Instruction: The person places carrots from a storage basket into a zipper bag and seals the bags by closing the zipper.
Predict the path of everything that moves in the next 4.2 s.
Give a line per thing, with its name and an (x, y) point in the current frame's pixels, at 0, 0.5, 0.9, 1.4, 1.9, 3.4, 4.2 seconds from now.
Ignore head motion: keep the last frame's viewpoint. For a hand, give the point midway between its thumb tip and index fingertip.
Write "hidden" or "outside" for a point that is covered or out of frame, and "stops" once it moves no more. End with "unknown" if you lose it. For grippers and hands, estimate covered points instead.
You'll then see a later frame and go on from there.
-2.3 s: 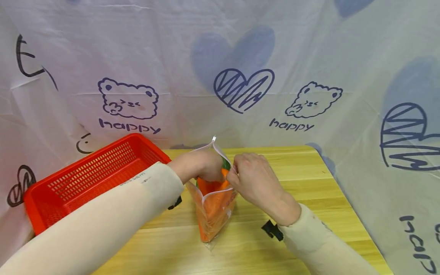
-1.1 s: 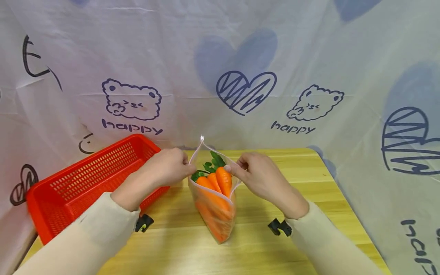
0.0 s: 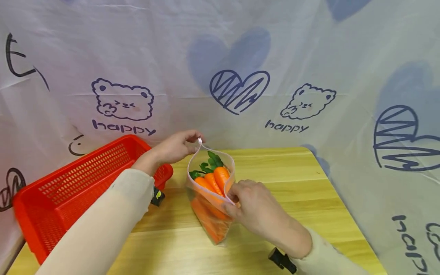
left hand: (200, 145) (183, 160) (166, 180) (167, 190) (163, 191) (158, 189) (159, 190)
right hand: (227, 200) (252, 176) (252, 173) (245, 180) (245, 179) (165, 188) (174, 186)

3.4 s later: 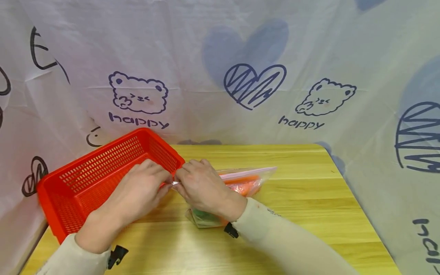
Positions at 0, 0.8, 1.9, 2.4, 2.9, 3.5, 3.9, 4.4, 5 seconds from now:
right hand: (178, 182) (187, 180) (196, 180) (203, 179) (211, 176) (223, 175) (235, 173) (249, 170) (262, 167)

